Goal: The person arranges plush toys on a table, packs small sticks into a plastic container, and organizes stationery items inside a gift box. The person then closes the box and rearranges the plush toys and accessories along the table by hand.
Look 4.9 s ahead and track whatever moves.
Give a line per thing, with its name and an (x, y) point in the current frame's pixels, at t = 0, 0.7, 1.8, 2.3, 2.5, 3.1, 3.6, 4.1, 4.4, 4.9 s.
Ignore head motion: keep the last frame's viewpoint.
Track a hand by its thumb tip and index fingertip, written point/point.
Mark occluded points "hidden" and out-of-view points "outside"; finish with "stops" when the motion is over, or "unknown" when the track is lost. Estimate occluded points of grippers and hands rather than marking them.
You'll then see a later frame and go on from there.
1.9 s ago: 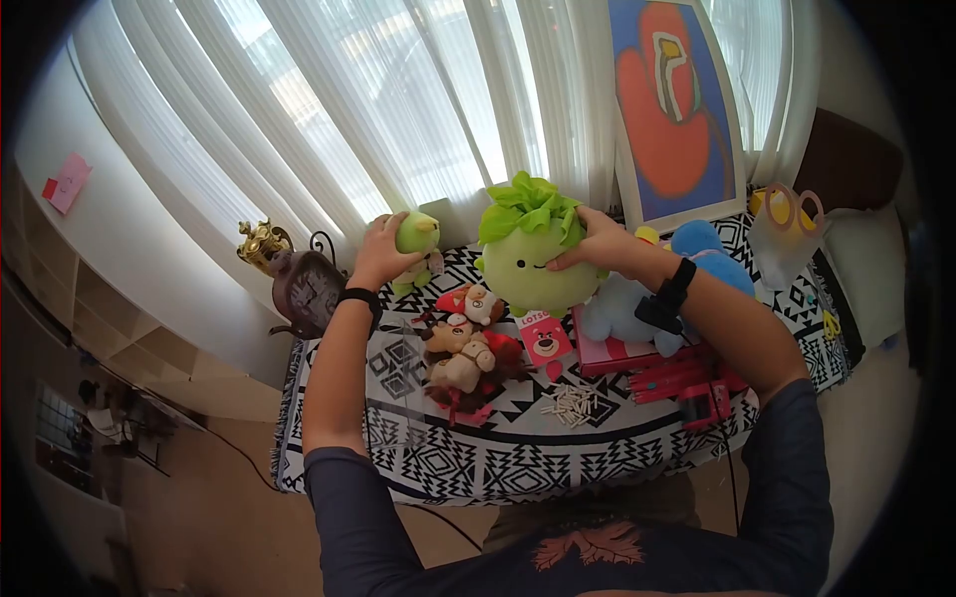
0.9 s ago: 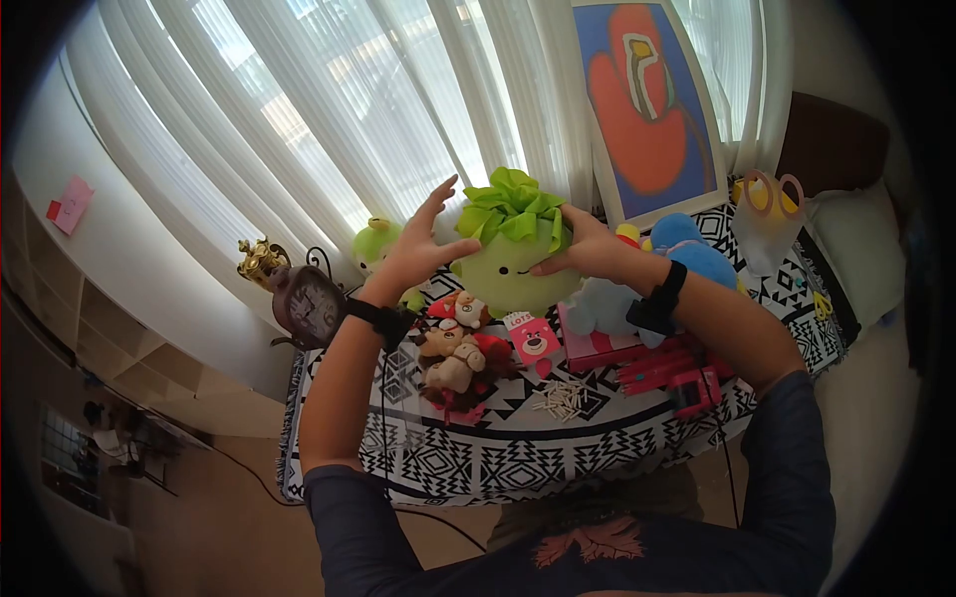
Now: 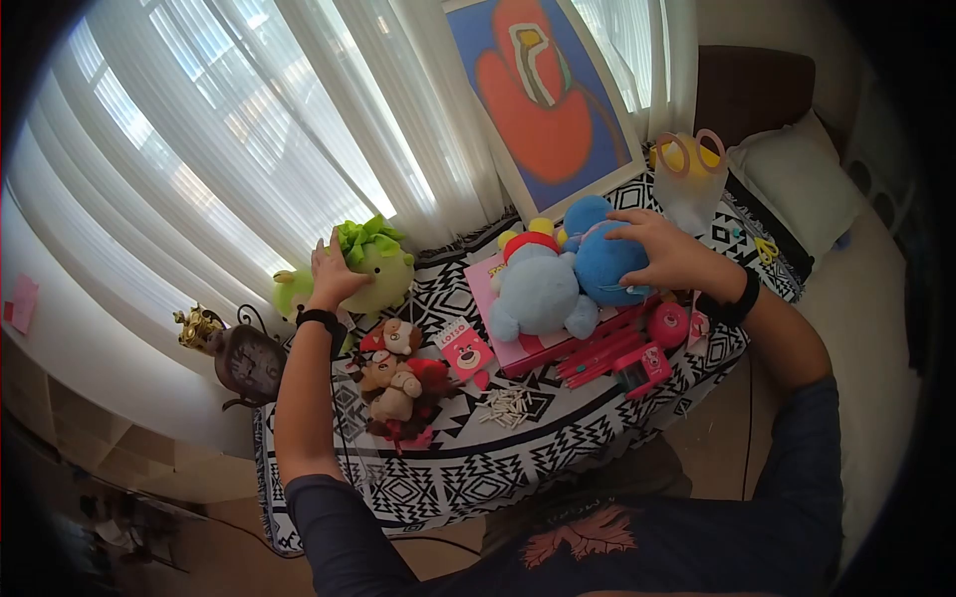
light blue plush with red shorts: (538, 284) (555, 278) (432, 233) (433, 239) (426, 237) stops
blue penguin plush: (606, 254) (608, 241) (576, 194) (477, 201) (480, 209) (478, 212) (472, 207) stops
clear plastic tray: (339, 409) (339, 409) (339, 409) (339, 409) (339, 409) (339, 409) (339, 409) (339, 409) (343, 416) (361, 437)
left hand: (375, 280)/(348, 242) (548, 300)/(534, 242) (423, 231)/(406, 202) (427, 237)/(410, 202) (434, 267)/(419, 228) (445, 424)/(436, 406) (434, 458)/(420, 442) (382, 458)/(348, 442) (383, 446)/(367, 427) (434, 461)/(410, 444)
right hand: (627, 284)/(607, 237) (634, 271)/(616, 208) (583, 209)/(583, 144) (486, 200)/(470, 153) (502, 213)/(475, 167) (498, 203)/(478, 182) (505, 209)/(487, 181) (516, 354)/(503, 337) (431, 398)/(393, 368) (436, 396)/(412, 369)

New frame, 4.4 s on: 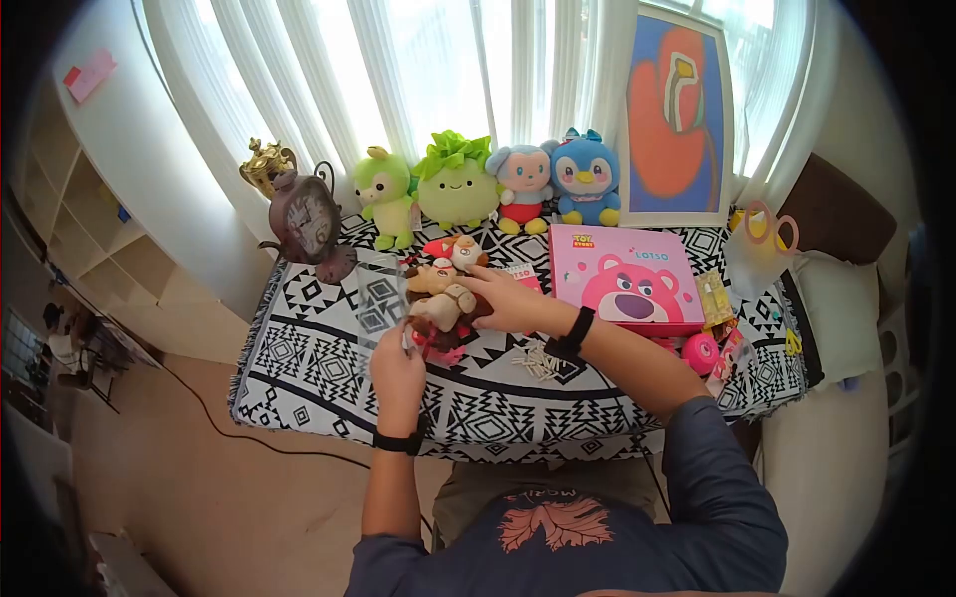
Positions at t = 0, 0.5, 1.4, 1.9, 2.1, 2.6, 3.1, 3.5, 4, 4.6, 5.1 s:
clear plastic tray: (382, 303) (404, 325) (412, 375) (422, 380) stops
small beige horse plush: (445, 304) (471, 303) (397, 306) (400, 316) (400, 313) stops
small white and orange plush: (457, 251) (457, 251) (457, 251) (457, 251) (453, 249) (461, 238) (415, 330) (417, 341) (411, 335) stops
tan and red horse plush with brown mane: (430, 279) (430, 279) (430, 279) (430, 279) (430, 279) (430, 279) (430, 279) (444, 282) (446, 270) (449, 340) (434, 376)
left hand: (413, 346)/(406, 322) (459, 380)/(444, 354) (393, 328)/(376, 299) (401, 343)/(379, 312) (407, 337)/(372, 308) (404, 335)/(361, 296) (427, 372)/(391, 310) (420, 363)/(398, 334) (421, 362)/(387, 333) (395, 363)/(385, 336) (399, 383)/(394, 354)
right hand: (478, 320)/(457, 277) (491, 317)/(479, 284) (401, 310)/(393, 285) (406, 273)/(408, 246) (459, 245)/(453, 223) (469, 258)/(462, 213) (425, 346)/(402, 301) (456, 294)/(441, 250) (455, 285)/(458, 248) (474, 350)/(440, 303) (443, 387)/(410, 356)

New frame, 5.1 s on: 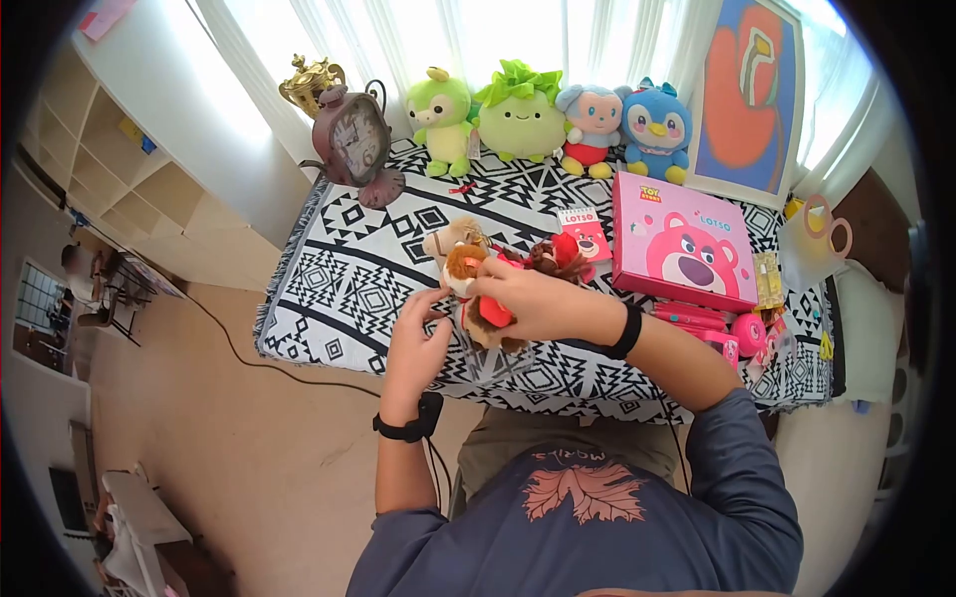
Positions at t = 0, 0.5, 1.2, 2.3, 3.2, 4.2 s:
clear plastic tray: (493, 355) (513, 344) (497, 335) (497, 335) hidden hidden
small doll with pink dress and bow: (528, 283) (528, 283) (532, 278) (602, 261) (510, 351) (489, 349)
small doll with red dress and bow: (559, 257) (552, 267) (587, 223) (686, 288) (611, 320) (524, 318)
left hand: (450, 322)/(446, 289) (500, 335)/(483, 301) (532, 287)/(535, 262) (598, 248)/(596, 243) (506, 373)/(469, 292) (495, 372)/(478, 331)
right hand: (499, 330)/(468, 293) (573, 292)/(540, 248) (604, 239)/(597, 220) (672, 287)/(678, 248) (599, 358)/(592, 295) (522, 342)/(517, 301)

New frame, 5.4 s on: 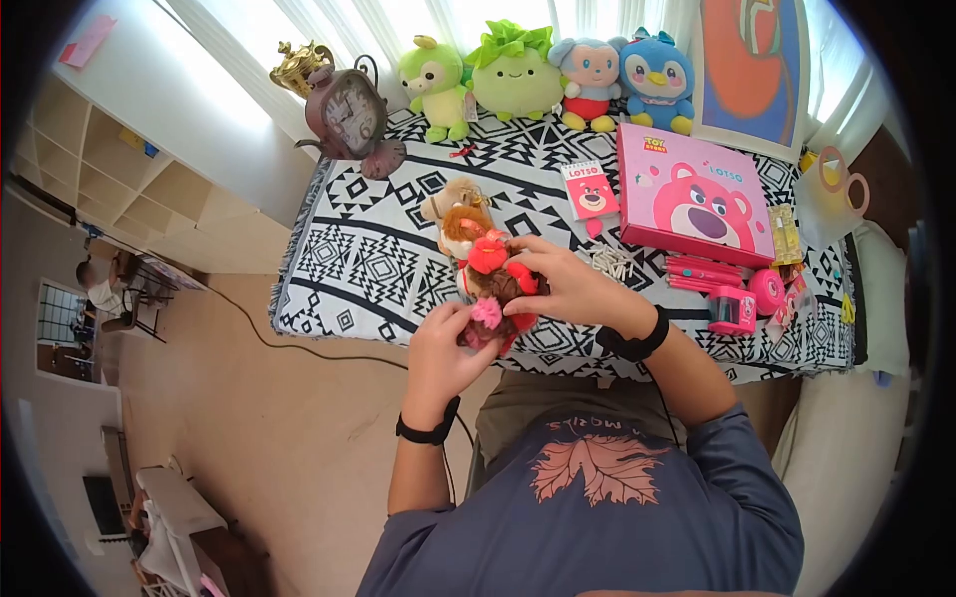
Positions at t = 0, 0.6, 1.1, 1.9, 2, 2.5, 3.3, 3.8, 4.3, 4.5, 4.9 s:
clear plastic tray: hidden hidden (488, 277) (485, 215) (488, 208) stops
small doll with pink dress and bow: (484, 321) (485, 320) (475, 289) (464, 233) stops
small doll with red dress and bow: (511, 293) (517, 305) (518, 284) (502, 236) stops
pink Lotso gift box: (693, 194) (693, 194) (693, 194) (693, 194) (693, 194) (704, 202) (712, 196) (701, 162) (729, 161) (743, 161) (743, 161)
translucent bag with pink ring handles: (831, 199) (831, 199) (831, 199) (831, 199) (831, 199) (831, 199) (831, 199) (831, 199) (828, 200) (827, 202) (797, 165)
left hand: (494, 342)/(482, 310) (501, 349)/(487, 301) (480, 315)/(466, 250) (460, 255)/(420, 202) (476, 242)/(440, 194) (640, 208)/(620, 191) (617, 211)/(619, 180) (623, 212)/(619, 174) (621, 211)/(616, 169) (618, 195)/(612, 162) (637, 190)/(650, 174)
right hand: (510, 313)/(504, 269) (520, 341)/(513, 282) (520, 347)/(521, 310) (534, 295)/(532, 254) (588, 280)/(586, 237) (757, 261)/(774, 245) (787, 215)/(801, 190) (728, 139)/(747, 107) (837, 184)/(853, 176) (836, 207)/(841, 200) (815, 183)/(820, 167)

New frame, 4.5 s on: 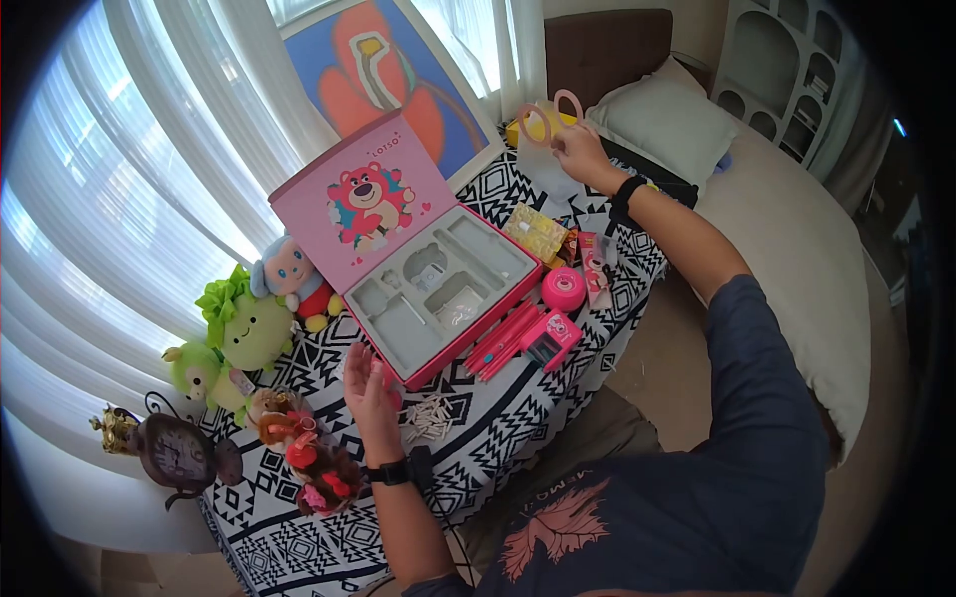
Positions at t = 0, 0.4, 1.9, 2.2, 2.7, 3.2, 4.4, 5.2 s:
translucent bag with pink ring handles: (550, 149) (481, 189) (404, 364) (401, 386) (376, 427) (398, 411) (400, 401) (365, 419)
yellow patterned card box: (535, 233) (535, 233) (449, 365) (403, 394) (398, 422) (410, 411) (414, 416) (375, 421)
dark colorful card packet: (571, 246) (571, 246) (571, 246) (571, 246) (571, 246) (550, 234) (416, 378) hidden
left hand: (382, 366)/(358, 341) (380, 369)/(385, 332) (335, 393)/(369, 345) (348, 386)/(369, 346) (346, 392)/(375, 349) (350, 390)/(382, 344) (364, 381)/(378, 350) (370, 385)/(385, 343)
right hand: (557, 148)/(556, 138) (495, 206)/(487, 186) (470, 383)/(467, 341) (442, 397)/(437, 375) (571, 210)/(569, 196) (553, 253)/(555, 225) (464, 410)/(471, 398) (586, 248)/(588, 236)

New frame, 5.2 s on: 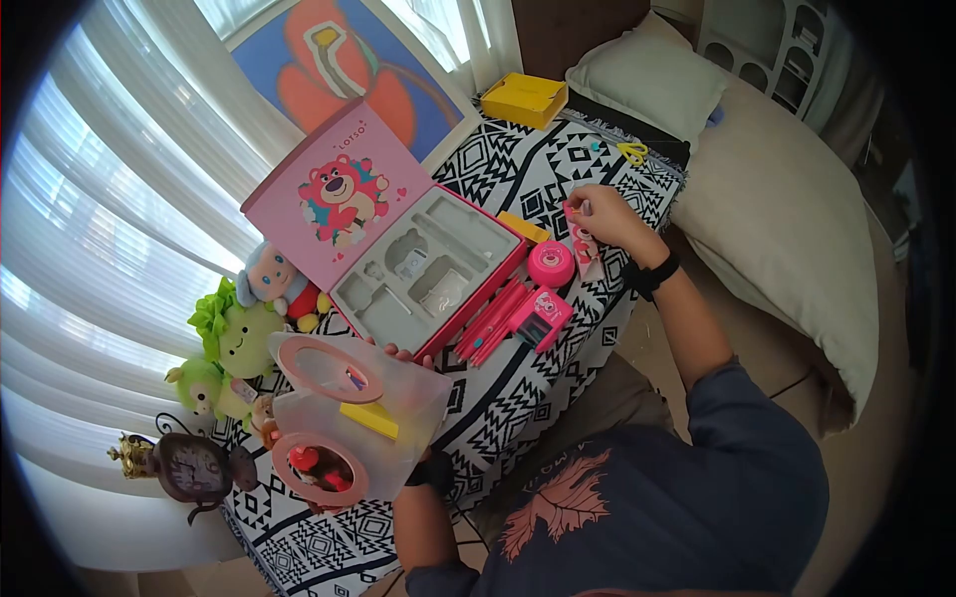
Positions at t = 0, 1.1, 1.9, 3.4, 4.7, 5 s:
translucent bag with pink ring handles: (358, 418) (399, 380) (441, 228) (534, 130) stops
yellow patterned card box: (369, 418) (407, 408) (438, 286) (536, 157) stops
slim yellow-orange box: (523, 227) (402, 373) (427, 248) (530, 146) hidden hidden
round pink case: (551, 264) (551, 264) hidden (547, 265) (397, 263) (384, 275)
left hand: (358, 385)/(370, 341) (344, 392)/(369, 347) (323, 396)/(344, 340) (357, 368)/(364, 359) (395, 359)/(372, 344) (395, 361)/(371, 346)
right hand: (571, 218)/(573, 206) (458, 378)/(455, 341) (467, 283)/(469, 228) (556, 285)/(533, 245) (403, 293)/(383, 244) (417, 312)/(375, 260)

